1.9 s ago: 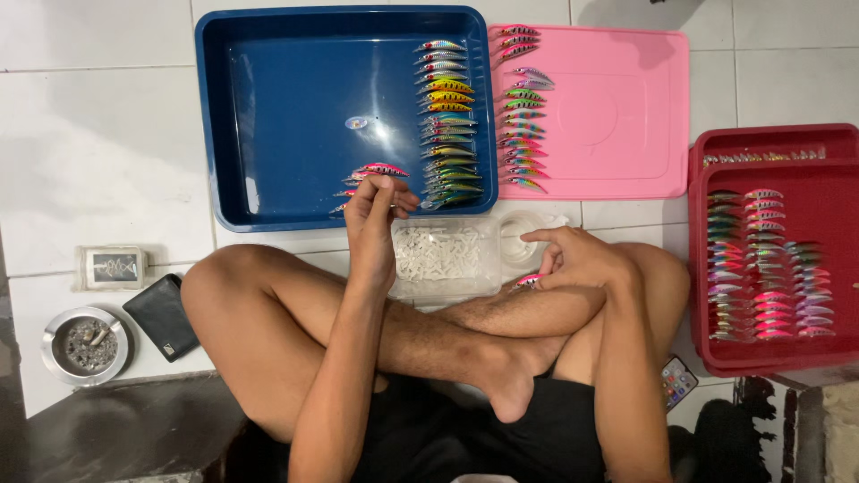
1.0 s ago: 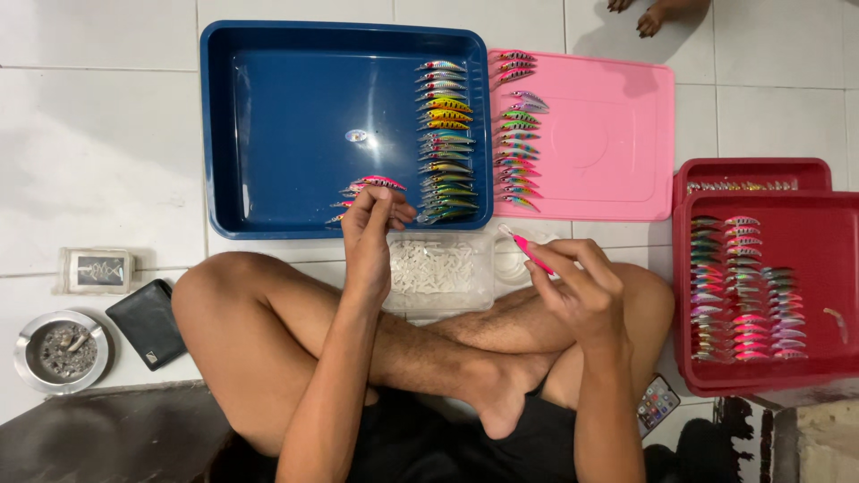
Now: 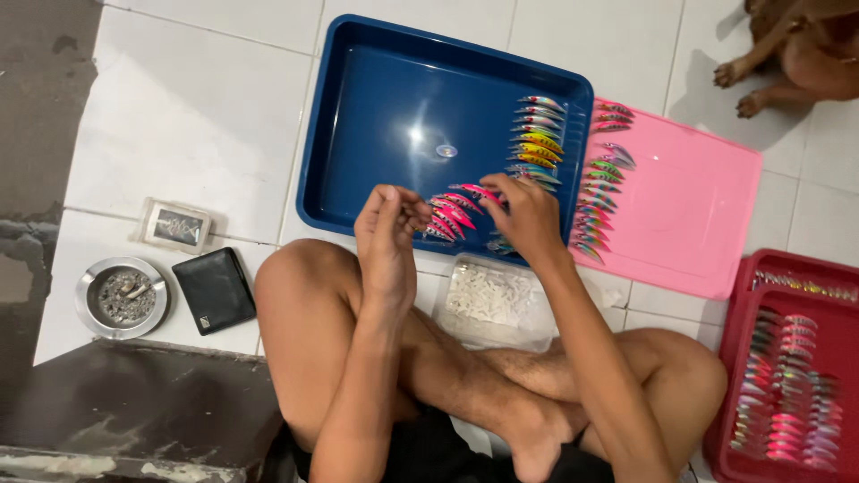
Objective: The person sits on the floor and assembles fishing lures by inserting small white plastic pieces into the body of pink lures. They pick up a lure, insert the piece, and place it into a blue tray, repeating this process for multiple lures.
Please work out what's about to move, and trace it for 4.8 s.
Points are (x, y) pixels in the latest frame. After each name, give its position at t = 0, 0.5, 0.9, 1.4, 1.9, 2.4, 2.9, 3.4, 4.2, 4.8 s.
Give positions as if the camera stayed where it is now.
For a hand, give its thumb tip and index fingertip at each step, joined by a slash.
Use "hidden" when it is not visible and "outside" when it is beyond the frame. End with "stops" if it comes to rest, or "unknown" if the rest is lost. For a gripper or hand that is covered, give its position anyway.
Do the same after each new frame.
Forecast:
pink striped fishing lure: (611, 127) (611, 127) (613, 130) (616, 132) (661, 174) (607, 353) (592, 354) (586, 344) (568, 353) (581, 344)
left hand: (391, 191)/(409, 199) (387, 193)/(409, 199) (387, 196)/(408, 204) (410, 189)/(425, 202) (494, 220)/(487, 217) (593, 374)/(570, 304) (562, 335)/(558, 332) (564, 331)/(559, 334) (554, 327)/(551, 327) (296, 193)/(319, 226)
right hand: (484, 196)/(484, 185) (477, 199)/(468, 180) (611, 134)/(605, 116) (622, 140)/(618, 120) (658, 184)/(695, 151) (606, 349)/(663, 339) (590, 351)/(642, 331) (586, 347)/(636, 324) (568, 348)/(596, 335) (581, 344)/(612, 321)

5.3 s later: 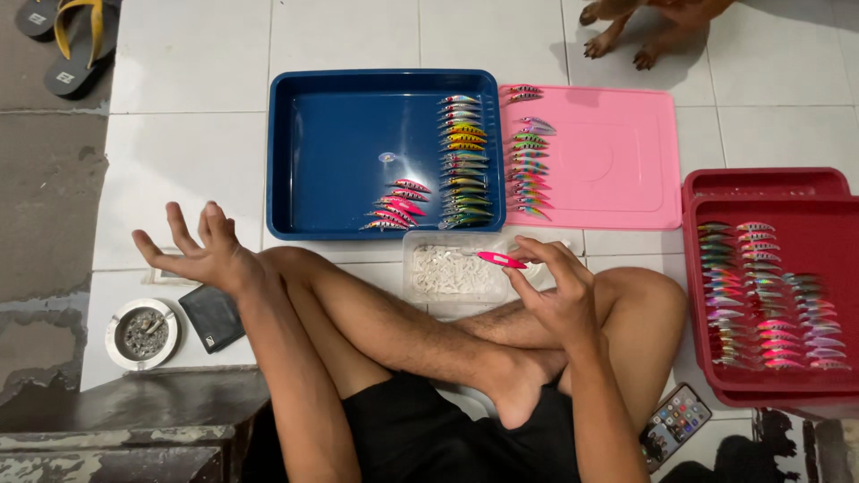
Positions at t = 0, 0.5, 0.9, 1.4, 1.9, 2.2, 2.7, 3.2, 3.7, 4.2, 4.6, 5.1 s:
pink striped fishing lure: (501, 259) (491, 268) (487, 273) (487, 272) (491, 270) (490, 269) (555, 285) (543, 295) (546, 256) (526, 250) (443, 195) (407, 179)
left hand: (209, 204)/(140, 234) (470, 258)/(473, 250) (472, 265)/(469, 267) (390, 218)/(397, 241) (461, 243)/(463, 258) (464, 243)/(462, 260) (410, 217)/(415, 209) (418, 219)/(418, 212) (418, 220)/(419, 213) (396, 209)/(394, 203) (360, 200)/(355, 197) (362, 190)/(361, 188)
right hand: (508, 263)/(519, 241) (494, 269)/(500, 248) (489, 276)/(487, 251) (493, 279)/(500, 248) (494, 274)/(504, 249) (489, 271)/(489, 247) (549, 290)/(545, 257) (538, 300)/(527, 266) (538, 252)/(544, 257) (520, 250)/(533, 262) (435, 194)/(437, 182) (411, 179)/(398, 165)

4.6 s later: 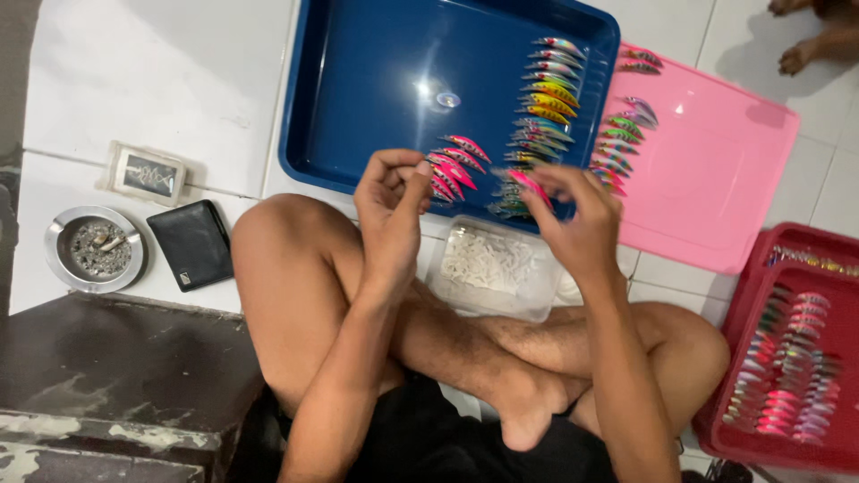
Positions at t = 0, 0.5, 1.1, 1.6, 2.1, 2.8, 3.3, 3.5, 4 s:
pink striped fishing lure: (530, 186) (472, 133) (475, 141) stops
pink striped fishing lure: (640, 68) (640, 68) (640, 68) (641, 74) (690, 127) (572, 311) (592, 311) (623, 303) (629, 303)
left hand: (424, 166)/(419, 159) (433, 155)/(430, 150) (414, 154)/(387, 157) (418, 153)/(407, 162) (426, 148)/(394, 133) (432, 156)/(418, 154) (438, 157)/(427, 157) (444, 163)/(433, 162) (445, 164)/(434, 164)
right hand: (523, 185)/(535, 173) (479, 137)/(470, 115) (651, 61)/(648, 52) (642, 88)/(651, 59) (668, 138)/(710, 111) (580, 330)/(568, 276) (592, 331)/(586, 280) (627, 319)/(631, 291) (620, 303)/(630, 298)

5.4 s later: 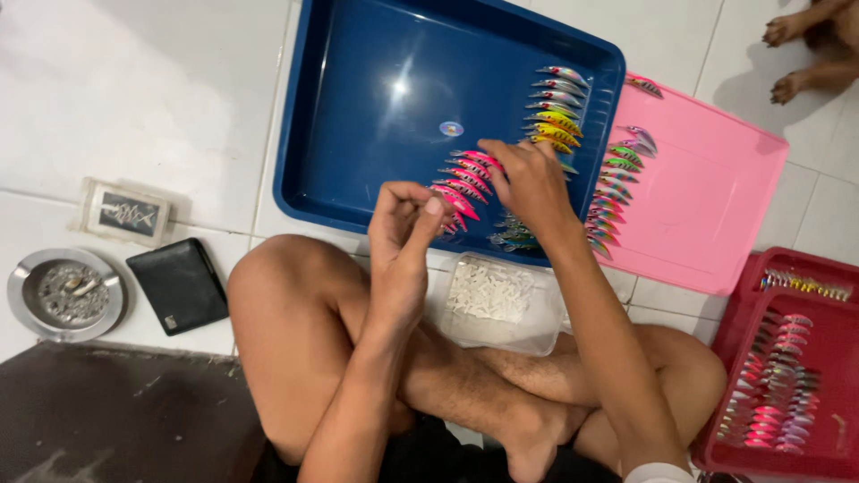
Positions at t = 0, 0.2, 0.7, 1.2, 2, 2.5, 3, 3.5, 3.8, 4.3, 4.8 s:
pink striped fishing lure: (644, 86) (644, 86) (651, 93) (610, 337) (646, 325) (661, 333) (643, 326) (508, 153) (484, 137) (474, 145) (480, 147)
pink striped fishing lure: (434, 223) (434, 223) (434, 223) (434, 223) (434, 223) (434, 223) (434, 223) (434, 223) (434, 223) (434, 223) (414, 216)
left hand: (436, 202)/(428, 197) (432, 203)/(425, 200) (443, 196)/(435, 200) (436, 193)/(428, 195) (437, 193)/(428, 195) (437, 195)/(428, 195) (431, 194)/(423, 194) (416, 187)/(407, 187) (412, 187)/(406, 185) (415, 188)/(408, 186) (379, 183)/(377, 188)
right hand: (491, 168)/(481, 146) (575, 113)/(569, 96) (644, 98)/(657, 82) (611, 354)/(607, 297) (641, 332)/(651, 306) (659, 333)/(673, 346) (639, 325)/(648, 339) (512, 165)/(512, 150) (487, 146)/(483, 128) (486, 151)/(472, 135) (406, 226)/(408, 217)

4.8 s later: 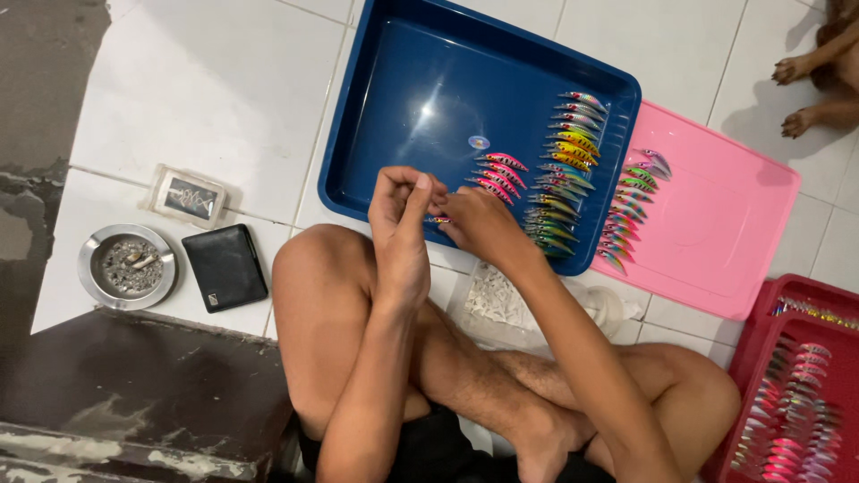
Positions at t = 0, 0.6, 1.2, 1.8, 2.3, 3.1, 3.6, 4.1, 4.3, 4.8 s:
pink striped fishing lure: (444, 220) (487, 224) (543, 321) (535, 321) (529, 319) (519, 327) (511, 332) stops
left hand: (425, 176)/(421, 181) (488, 214)/(485, 205) (553, 282)/(543, 296) (548, 272)/(540, 294) (543, 272)/(537, 290) (545, 285)/(535, 308) (543, 291)/(530, 310) (545, 294)/(535, 315) stops
right hand: (437, 228)/(439, 220) (495, 245)/(521, 189) (538, 347)/(577, 308) (534, 385)/(543, 319) (539, 382)/(539, 313) (532, 406)/(516, 338) (535, 387)/(521, 324) (540, 381)/(528, 315) (524, 397)/(509, 338) (524, 403)/(507, 341)

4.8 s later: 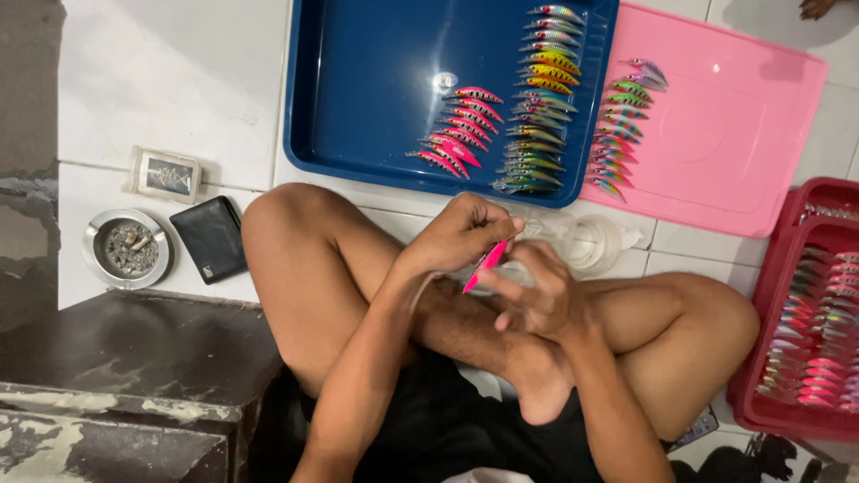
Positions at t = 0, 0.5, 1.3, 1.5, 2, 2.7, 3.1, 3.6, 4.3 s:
pink striped fishing lure: (485, 267) (482, 268) (489, 263) (487, 265) (485, 261) (500, 232) (494, 242) (492, 241) (499, 233)
left hand: (521, 224)/(510, 248) (516, 219)/(508, 243) (524, 215)/(517, 243) (526, 216)/(516, 242) (515, 221)/(511, 241) (510, 183)/(510, 205) (508, 188)/(508, 211) (509, 192)/(507, 214) (507, 184)/(507, 206)
right hand: (500, 332)/(478, 272) (512, 308)/(497, 244) (500, 323)/(487, 263) (507, 309)/(493, 246) (500, 321)/(484, 264) (502, 254)/(510, 246) (502, 294)/(492, 222) (512, 284)/(511, 278) (502, 277)/(517, 241)

